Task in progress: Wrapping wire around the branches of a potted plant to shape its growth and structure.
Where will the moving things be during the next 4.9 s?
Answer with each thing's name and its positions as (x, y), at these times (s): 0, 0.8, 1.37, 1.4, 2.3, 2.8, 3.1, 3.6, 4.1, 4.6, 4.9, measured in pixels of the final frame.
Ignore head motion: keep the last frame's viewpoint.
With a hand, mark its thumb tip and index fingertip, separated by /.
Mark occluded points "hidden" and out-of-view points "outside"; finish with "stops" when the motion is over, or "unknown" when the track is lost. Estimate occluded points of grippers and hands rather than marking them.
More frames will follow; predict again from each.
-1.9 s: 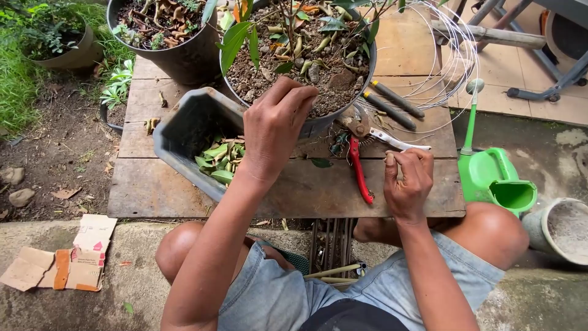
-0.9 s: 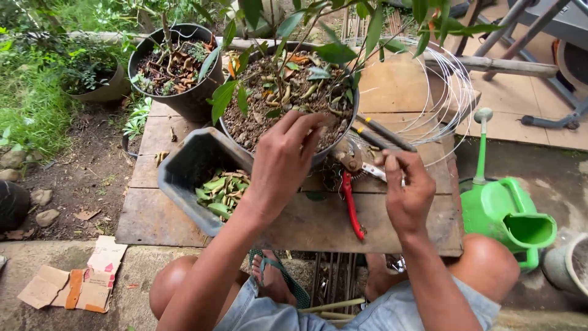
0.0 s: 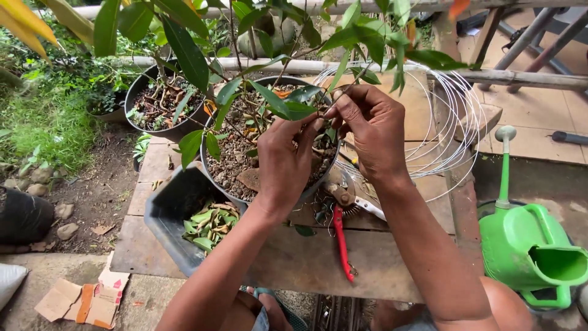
leafy sprig with orange-red tip: (402, 41) (404, 53) (378, 49) (380, 50) (386, 59) (389, 59) (385, 49) (394, 62) (398, 61) (389, 53) (390, 55)
short piece of silver wire: (329, 109) (328, 112) (327, 109) (326, 110) (323, 110) (345, 114) (339, 106) (331, 108) stops
left hand: (315, 122)/(321, 116) (316, 125)/(320, 112) (321, 126)/(321, 118) (320, 125)/(320, 116) (318, 120)/(322, 109) (311, 113)/(316, 112) (308, 111)/(315, 106) (319, 123)/(320, 104) stops
right hand: (338, 90)/(338, 98) (330, 98)/(333, 99) (335, 91)/(334, 86) (335, 91)/(334, 84) (320, 107)/(324, 92) (348, 115)/(338, 112) (353, 102)/(343, 104) (337, 84)/(324, 84) (334, 108)/(343, 92) (333, 94)/(336, 85) (335, 93)/(341, 87)

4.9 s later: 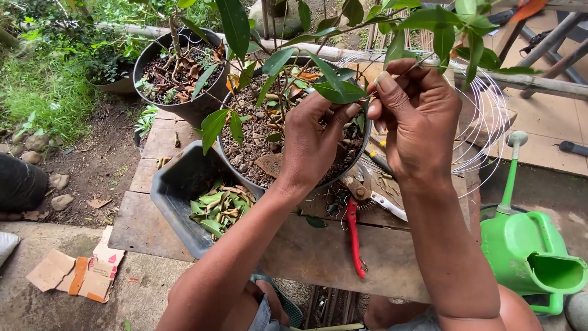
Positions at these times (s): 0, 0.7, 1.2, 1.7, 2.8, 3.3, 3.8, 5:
leafy sprig with orange-red tip: (461, 35) (478, 48) (469, 43) (467, 49) (466, 63) (451, 37) (444, 31) (454, 36)
short piece of silver wire: (375, 90) (376, 93) (386, 78) (372, 88) (379, 92) (384, 89) (381, 83) (382, 82)
left hand: (357, 105)/(360, 88) (359, 106)/(361, 94) (353, 104)/(354, 95) (357, 105)/(358, 91) (353, 102)/(355, 90) (349, 101)/(350, 92) (349, 99)/(352, 97) (354, 102)/(350, 99)
right hand: (379, 76)/(388, 69) (384, 87)/(387, 77) (395, 75)/(390, 90) (372, 89)/(389, 57) (387, 88)/(386, 84) (388, 87)/(388, 86) (399, 85)/(397, 81) (405, 75)/(413, 66)

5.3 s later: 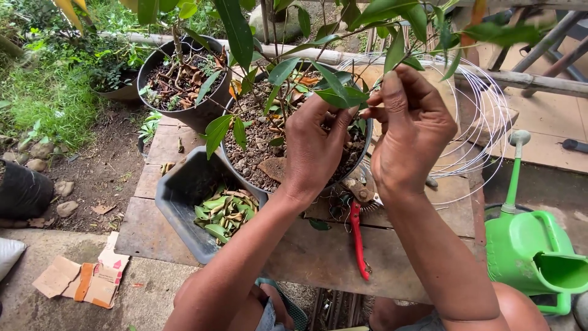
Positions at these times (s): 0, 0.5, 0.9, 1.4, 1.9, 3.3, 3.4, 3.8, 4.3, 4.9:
leafy sprig with orange-red tip: (446, 29) (461, 42) (441, 41) (452, 49) (468, 58) (460, 36) (458, 35) (462, 39) (459, 29) (457, 32)
short piece of silver wire: (377, 88) (381, 93) (375, 87) (378, 81) (382, 81) (379, 77) (379, 76) (387, 77) (392, 79) (393, 87)
left hand: (355, 106)/(357, 96) (354, 109)/(361, 98) (356, 108)/(352, 112) (352, 104)/(355, 98) (355, 105)/(357, 98) (350, 104)/(355, 93) (354, 101)/(357, 89) (383, 82)/(378, 86) (390, 89)/(385, 90) (388, 92)/(384, 91)
right hand: (386, 78)/(393, 70) (397, 68)/(397, 79) (396, 70)/(385, 80) (396, 69)/(389, 72) (394, 70)/(431, 46) (384, 77)/(392, 69) (385, 74)/(393, 65) (395, 62)/(399, 65) (390, 68)/(394, 59) (393, 75)/(394, 65)

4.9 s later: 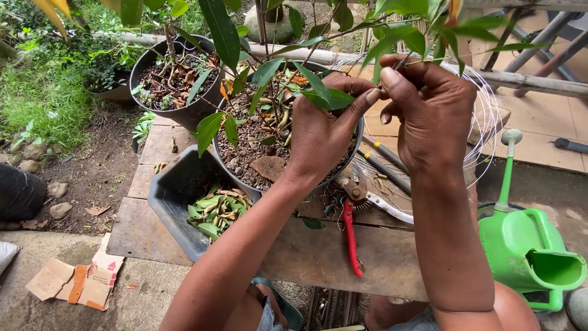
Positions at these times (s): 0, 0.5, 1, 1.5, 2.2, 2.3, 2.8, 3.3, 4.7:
leafy sprig with orange-red tip: (443, 32) (439, 33) (449, 45) (446, 43) (443, 36) (443, 40) (455, 52) (442, 39) (424, 35)
short piece of silver wire: (382, 86) (380, 79) (380, 79) (380, 70) (376, 71) (376, 73) (372, 76) stops
left hand: (377, 91)/(374, 90) (372, 88)/(369, 87) (373, 88)/(370, 85) (369, 81)/(375, 70) (372, 82)/(373, 72) (373, 83)/(374, 74) (367, 79)/(370, 72) (366, 81)/(364, 70) (362, 79)/(366, 74)
right hand: (382, 74)/(384, 65) (388, 66)/(390, 61) (389, 67)/(387, 65) (394, 64)/(388, 66) (376, 70)/(391, 44) (380, 69)/(389, 53) (375, 74)/(386, 71) (382, 74)/(386, 79) (387, 64)/(379, 75)

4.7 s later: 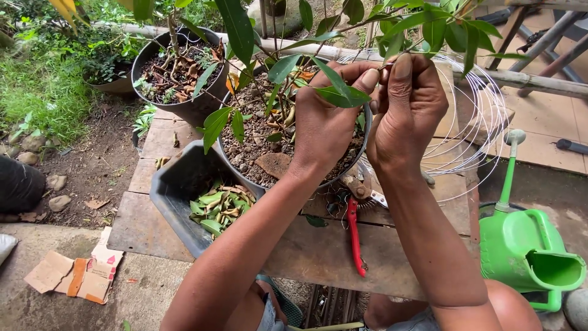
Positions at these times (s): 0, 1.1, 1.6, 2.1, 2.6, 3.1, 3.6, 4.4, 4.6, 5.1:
leafy sprig with orange-red tip: (441, 29) (484, 63) (562, 102) (417, 189) (184, 196) (174, 162) (199, 179) (204, 175) stops
short piece of silver wire: (384, 67) (372, 76) (378, 89) hidden hidden hidden hidden (396, 77) (404, 73) (396, 77)
left hand: (375, 75)/(378, 70) (351, 99)/(347, 67) (361, 104)/(359, 80) (324, 192)/(326, 172) (194, 211)/(200, 213) (131, 208)/(120, 195) (162, 207)/(143, 193) (356, 124)/(355, 98) (377, 98)/(369, 68) (363, 102)/(353, 67)
right hand: (401, 60)/(392, 71) (409, 61)/(383, 65) (543, 40)/(497, 39) (390, 187)/(387, 173) (205, 239)/(216, 240) (188, 195)/(190, 192) (222, 202)/(233, 195) (434, 77)/(429, 71) (431, 65)/(428, 66) (414, 74)/(410, 65)

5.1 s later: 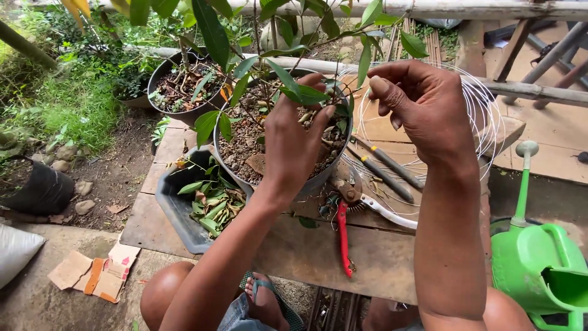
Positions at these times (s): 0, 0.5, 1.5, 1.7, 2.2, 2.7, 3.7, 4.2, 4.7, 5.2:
short piece of silver wire: (356, 87) (346, 89) (335, 97) (333, 100) (328, 103) (334, 102) (336, 103) (348, 109) stops
left hand: (331, 110)/(319, 79) (289, 161)/(293, 152) (326, 106)/(316, 117) (327, 108)/(313, 122) (318, 106)/(313, 114) (325, 108)/(314, 111) (323, 108)/(315, 112) (295, 146)/(291, 140) (316, 126)/(306, 128) (298, 135)/(300, 138)
right hand: (371, 84)/(369, 77) (352, 94)/(355, 80) (333, 98)/(346, 82) (330, 94)/(348, 89) (335, 101)/(349, 104) (331, 98)/(341, 78) (331, 108)/(348, 96) (428, 110)/(418, 98) (369, 112)/(374, 101) (330, 106)/(353, 80)

